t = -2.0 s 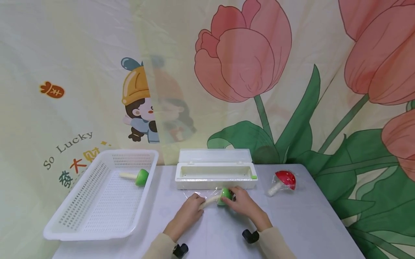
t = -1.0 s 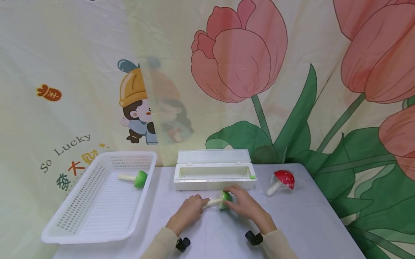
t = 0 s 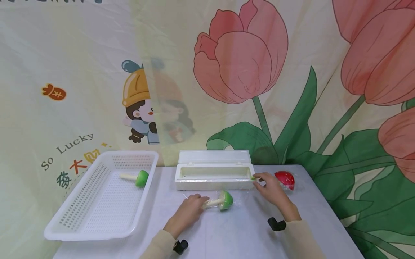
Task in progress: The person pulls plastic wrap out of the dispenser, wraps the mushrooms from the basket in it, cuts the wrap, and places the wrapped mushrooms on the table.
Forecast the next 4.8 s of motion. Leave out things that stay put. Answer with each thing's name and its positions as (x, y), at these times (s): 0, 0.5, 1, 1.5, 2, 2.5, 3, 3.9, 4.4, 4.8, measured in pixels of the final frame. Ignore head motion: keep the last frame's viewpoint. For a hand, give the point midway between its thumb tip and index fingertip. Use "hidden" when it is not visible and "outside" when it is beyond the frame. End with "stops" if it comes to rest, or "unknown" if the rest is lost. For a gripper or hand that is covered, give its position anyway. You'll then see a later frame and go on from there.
green-capped toy mushroom: (219, 202) (233, 191) stops
green slide cutter: (254, 178) (252, 178) (253, 178) (253, 177) (252, 178) (248, 177) (247, 177) (241, 177) stops
clear plastic wrap sheet: (217, 196) (196, 199) stops
left hand: (203, 207) (212, 193) (241, 179) (250, 178) (249, 177) (244, 178) (244, 178) (235, 179) stops
right hand: (252, 181) (254, 178) (253, 179) (254, 179) (253, 180) (253, 180) (247, 181) (248, 181) (247, 181) (243, 180)

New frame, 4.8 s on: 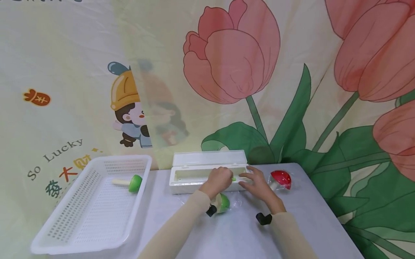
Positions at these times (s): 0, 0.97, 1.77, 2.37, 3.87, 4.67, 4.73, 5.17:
green-capped toy mushroom: (219, 204) (219, 204) (219, 204) (219, 204) (219, 204) (202, 208) stops
green slide cutter: (233, 178) (221, 179) (193, 180) (180, 181) (175, 182) stops
clear plastic wrap sheet: (231, 201) (231, 201) (231, 201) (231, 201) (231, 201) (200, 203) stops
left hand: (230, 181) (218, 181) (190, 183) (176, 184) (182, 194) (197, 216) stops
right hand: (239, 181) (239, 182) (238, 181) (238, 181) (234, 191) (221, 207) stops

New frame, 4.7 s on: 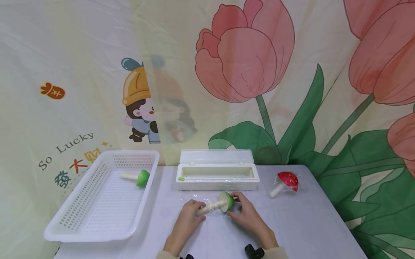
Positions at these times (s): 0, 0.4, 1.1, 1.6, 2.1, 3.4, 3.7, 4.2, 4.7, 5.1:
green-capped toy mushroom: (218, 204) (218, 205) (221, 216) (223, 224) (225, 235) (223, 225) (221, 225) (220, 224) stops
clear plastic wrap sheet: (211, 199) (213, 199) (216, 205) (219, 210) (220, 222) (217, 218) (214, 218) (212, 217) stops
left hand: (203, 213) (204, 214) (204, 226) (207, 236) (206, 246) (206, 236) (202, 236) (198, 233) stops
right hand: (227, 205) (226, 205) (227, 215) (230, 224) (233, 235) (231, 216) (223, 222) (224, 217) (220, 223) (222, 221)

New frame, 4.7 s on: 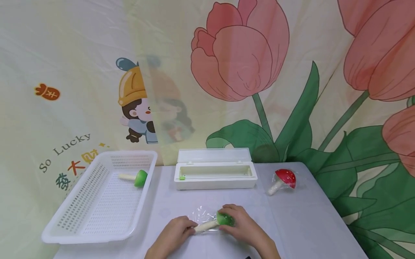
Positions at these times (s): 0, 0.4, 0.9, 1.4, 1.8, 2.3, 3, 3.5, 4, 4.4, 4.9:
left hand: (195, 231) (195, 234) (195, 234) (196, 233) (196, 231) (192, 231) (192, 227) (188, 225) (187, 228) (188, 227) (191, 229)
right hand: (218, 221) (220, 219) (229, 216) (228, 212) (236, 216) (229, 215) (229, 213) (224, 214) (224, 216) (224, 219) (227, 213)

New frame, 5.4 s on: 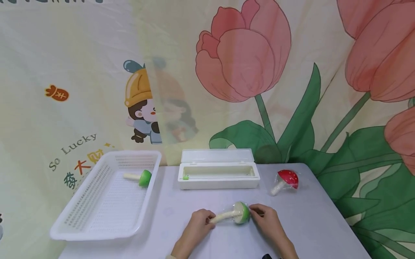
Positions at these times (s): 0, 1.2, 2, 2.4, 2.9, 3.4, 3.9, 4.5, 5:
green-capped toy mushroom: (233, 214) (282, 203) (297, 197) (297, 197) (297, 197) (301, 196) stops
clear plastic wrap sheet: (231, 214) (279, 199) (292, 191) (293, 194) (294, 198) (298, 197) stops
left hand: (214, 224) (263, 211) (282, 212) (282, 210) (264, 202) (222, 184) (195, 176) (193, 178) (192, 180)
right hand: (249, 211) (298, 199) (316, 195) (316, 196) (309, 191) (274, 179) (249, 174) (245, 175) (244, 177)

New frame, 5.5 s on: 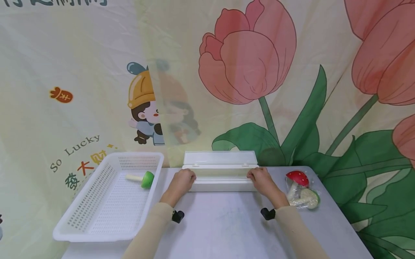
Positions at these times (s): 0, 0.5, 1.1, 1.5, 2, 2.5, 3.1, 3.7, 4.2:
clear plastic wrap sheet: (221, 175) (222, 173) (224, 168) (225, 174) (222, 178) (223, 174) (223, 168) (224, 161) (225, 161)
left hand: (193, 180) (192, 177) (193, 165) (196, 178) (192, 180) (191, 174) (192, 169) (190, 160) (188, 161)
right hand: (247, 178) (251, 175) (254, 170) (255, 173) (249, 181) (251, 174) (251, 169) (256, 160) (261, 161)

